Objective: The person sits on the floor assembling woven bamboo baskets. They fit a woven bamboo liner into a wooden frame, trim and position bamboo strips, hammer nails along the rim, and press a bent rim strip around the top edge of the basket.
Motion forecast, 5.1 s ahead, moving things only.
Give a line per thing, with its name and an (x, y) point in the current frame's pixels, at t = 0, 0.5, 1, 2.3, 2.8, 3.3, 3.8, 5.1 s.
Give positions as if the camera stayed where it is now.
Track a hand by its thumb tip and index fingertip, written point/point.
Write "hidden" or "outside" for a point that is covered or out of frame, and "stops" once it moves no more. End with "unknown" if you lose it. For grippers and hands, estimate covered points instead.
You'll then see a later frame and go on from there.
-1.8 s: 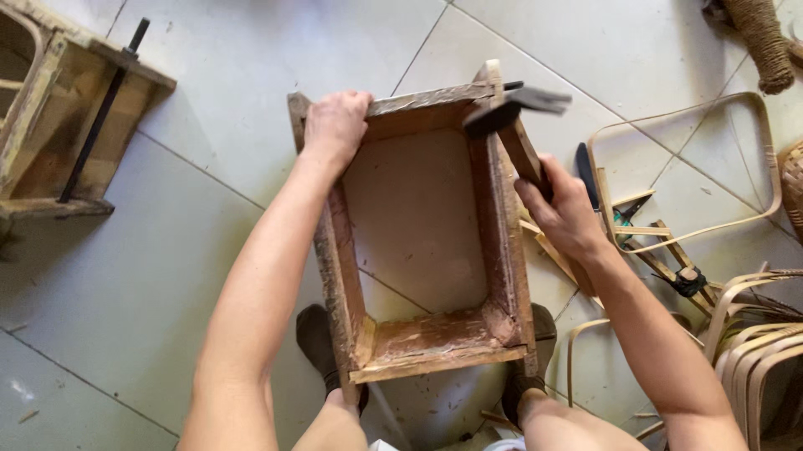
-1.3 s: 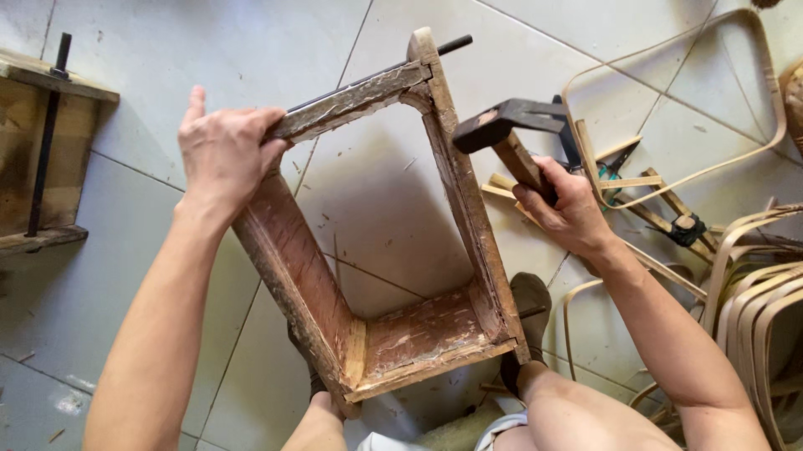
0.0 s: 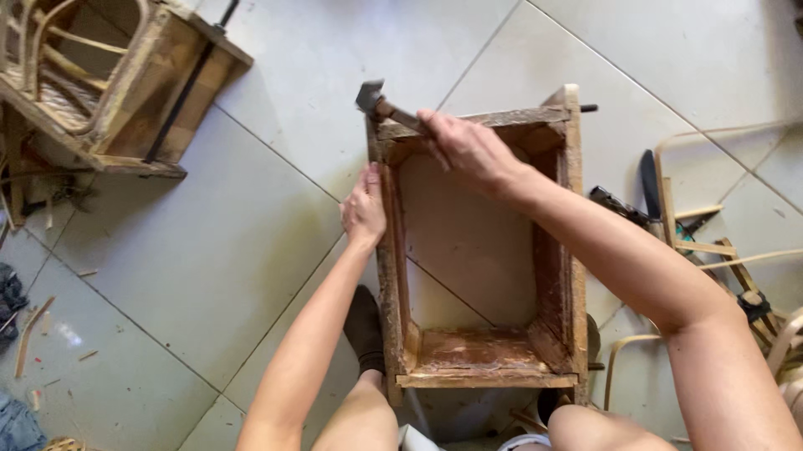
rectangular wooden mold frame: (479, 251) (485, 246) (482, 246) (476, 250) (424, 222) (416, 244) stops
hammer with wooden handle: (408, 120) (400, 121) (403, 127) (633, 372) stops
left hand: (373, 168)/(365, 167) (378, 164)/(372, 159) (380, 160)/(374, 156) (376, 246)/(391, 237) (378, 296)/(384, 281) (427, 401)/(438, 373) (410, 400)/(409, 402) (389, 368)/(400, 368)
right hand: (430, 138)/(419, 104) (424, 135)/(409, 109) (426, 137)/(408, 107) (555, 376)/(572, 333) (585, 185)/(591, 164) outside outside outside

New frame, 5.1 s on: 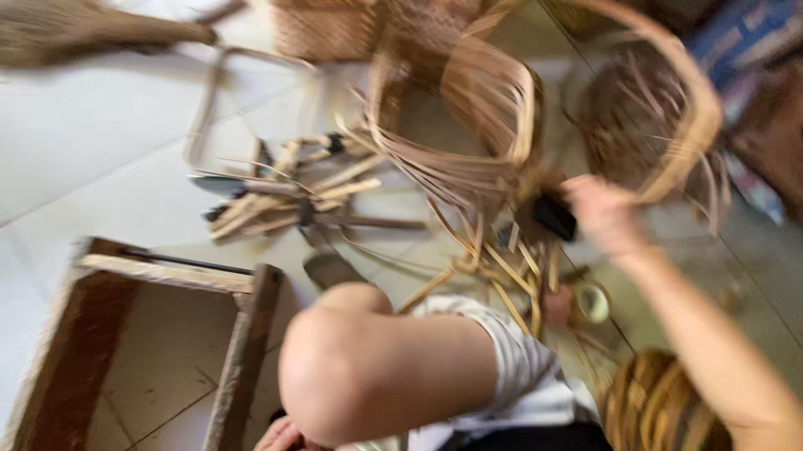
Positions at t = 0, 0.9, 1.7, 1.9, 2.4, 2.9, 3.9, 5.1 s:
rectangular wooden mold frame: (151, 357) (151, 357) (151, 357) (151, 357) (151, 357) (151, 357) (115, 368) (123, 387)
bent bamboo rim hoop: (571, 106) (298, 114) (179, 187) (162, 240) (81, 325) (97, 345) (118, 357) (134, 364)
bent bamboo rim hoop: (583, 94) (296, 124) (190, 182) (169, 222) (266, 96) (266, 103) stops
left hand: (301, 419)/(312, 406) (312, 410)/(329, 396) (186, 340)/(162, 312) (181, 352)/(180, 319) (178, 422)/(171, 403) (176, 445)/(155, 448) (209, 442)/outside (235, 431)/outside
right hand: (582, 197)/(573, 189) (335, 174)/(314, 168) (291, 229)/(274, 234) (287, 246)/(265, 251) (234, 214)/(212, 187) (198, 263)/(169, 237) (236, 256)/(195, 239) (279, 263)/(268, 254)

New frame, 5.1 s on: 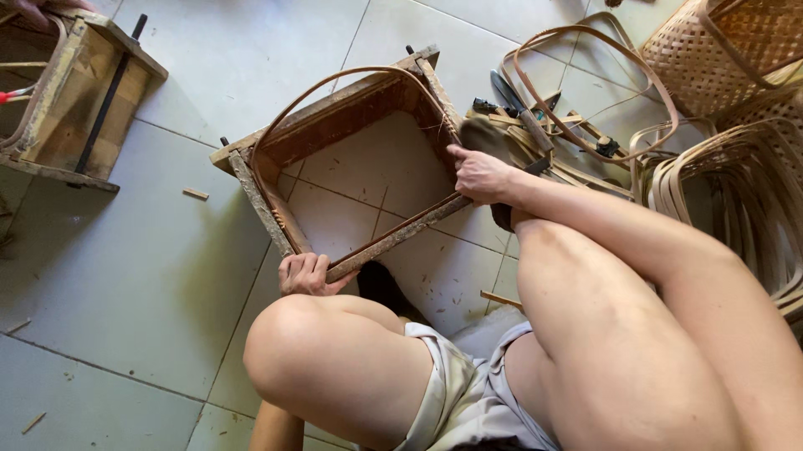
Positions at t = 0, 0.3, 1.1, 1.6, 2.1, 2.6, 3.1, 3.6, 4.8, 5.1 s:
rectangular wooden mold frame: (345, 169) (349, 169) (349, 160) (349, 160) (349, 160) (349, 160) (349, 160) (351, 166) (365, 188) (368, 207)
bent bamboo rim hoop: (354, 163) (357, 166) (373, 188) (376, 196) (368, 197) (365, 203) (366, 185) (362, 176) (371, 209) (369, 212)
left hand: (354, 268)/(327, 271) (352, 271)/(325, 272) (301, 228)/(291, 231) (265, 194)/(251, 205) (330, 146)/(328, 126) (349, 139)/(339, 136) (341, 291)/(321, 267) (343, 280)/(325, 267) (343, 128)/(325, 90) (256, 253)/(250, 234)
right hand: (479, 204)/(480, 190) (477, 201)/(479, 192) (353, 109)/(335, 108) (363, 125)/(343, 123) (374, 126)/(352, 115) (435, 104)/(414, 75) (462, 144)/(456, 150) (486, 195)/(466, 182) (420, 257)/(392, 239) (459, 116)/(457, 108)

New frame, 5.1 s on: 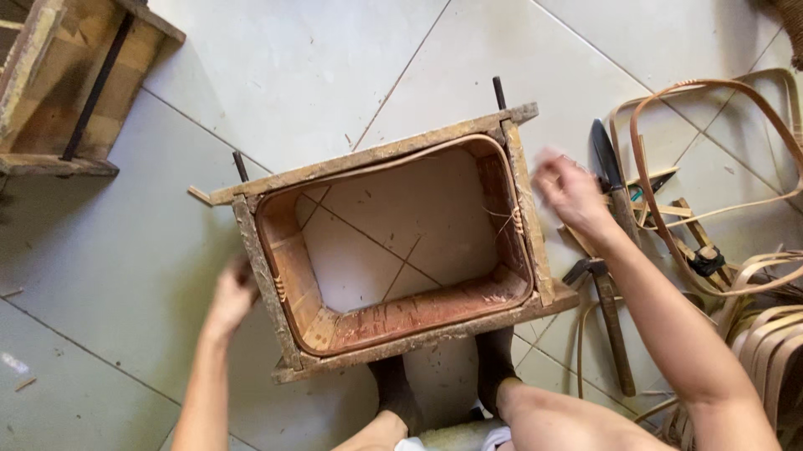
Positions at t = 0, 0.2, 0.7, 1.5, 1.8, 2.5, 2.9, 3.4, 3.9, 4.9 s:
rectangular wooden mold frame: (395, 238) (396, 236) (407, 232) (373, 236) (371, 240) (365, 248) (390, 252) (412, 240) (412, 240) (412, 210)
bent bamboo rim hoop: (395, 244) (395, 245) (397, 241) (399, 233) (402, 246) (403, 269) (399, 243) stops
bent bamboo rim hoop: (721, 185) (721, 185) (721, 185) (721, 185) (721, 185) (721, 185) (721, 185) (771, 150) (481, 124) (409, 190)
left hand: (259, 272)/(256, 246) (274, 288)/(273, 267) (242, 271)/(238, 252) (229, 221)/(224, 207) (482, 134)/(470, 80) (464, 149)/(469, 124) (514, 132)/(513, 72) (456, 273)/(483, 227) (183, 199)/(232, 191) (354, 326)/(339, 299)
right hand: (538, 175)/(538, 158) (517, 209)/(513, 184) (592, 182)/(592, 167) (574, 277)/(565, 273) (524, 303)/(527, 293) (511, 309)/(497, 312) (606, 276)/(614, 269) (646, 244)/(663, 231) (511, 273)/(487, 242) (462, 281)/(437, 276)

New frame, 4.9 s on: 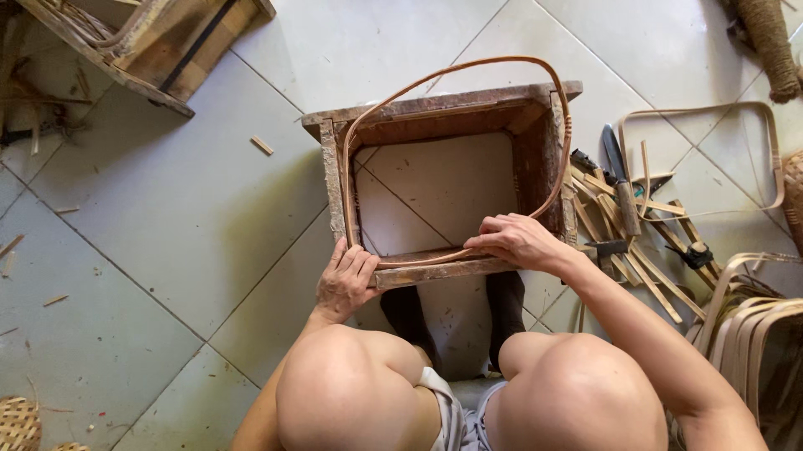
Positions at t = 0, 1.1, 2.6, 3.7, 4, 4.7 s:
rectangular wooden mold frame: (449, 188) (442, 190) (437, 188) (435, 202) (436, 204) (445, 199)
bent bamboo rim hoop: (454, 163) (445, 174) (445, 176) (443, 190) (445, 190) (445, 206)
left hand: (385, 286)/(376, 256) (393, 289)/(375, 267) (398, 287)/(374, 267) (400, 300)/(377, 284) (398, 298)/(382, 285) (340, 163)/(328, 153)
right hand: (488, 252)/(466, 245) (553, 229)/(567, 181) (549, 267)/(543, 247) (608, 263)/(586, 246) (458, 97)/(429, 79) (453, 149)/(442, 137)

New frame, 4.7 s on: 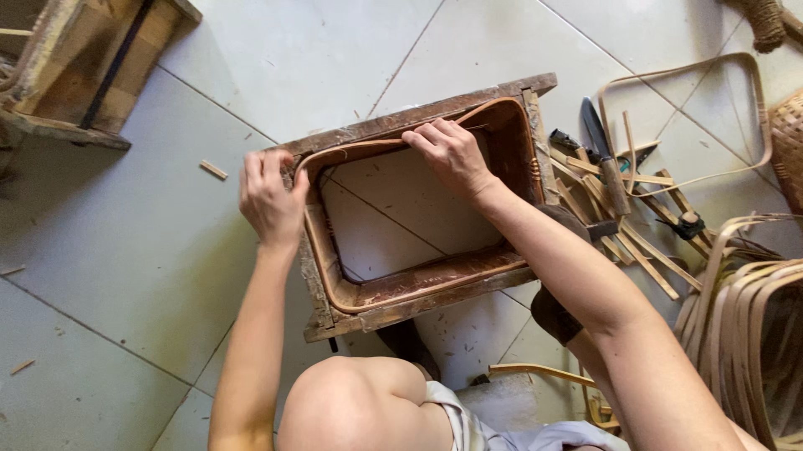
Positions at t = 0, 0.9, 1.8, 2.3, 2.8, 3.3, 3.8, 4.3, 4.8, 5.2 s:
left hand: (301, 173)/(284, 165) (402, 157)/(399, 151) (429, 142)/(417, 131) (425, 139)/(415, 117) (459, 136)/(421, 110) (457, 138)/(419, 109) (455, 139)/(419, 111) (454, 140)/(419, 113) (448, 140)/(416, 115) (444, 140)/(415, 115)
right hand: (422, 143)/(407, 132) (526, 123)/(513, 82) (647, 218)/(631, 192) (541, 272)/(530, 257) (426, 308)/(428, 293) (423, 306)/(423, 294) (426, 307)/(424, 291) (426, 306)/(428, 296) (420, 294)/(417, 290) (426, 307)/(419, 300)

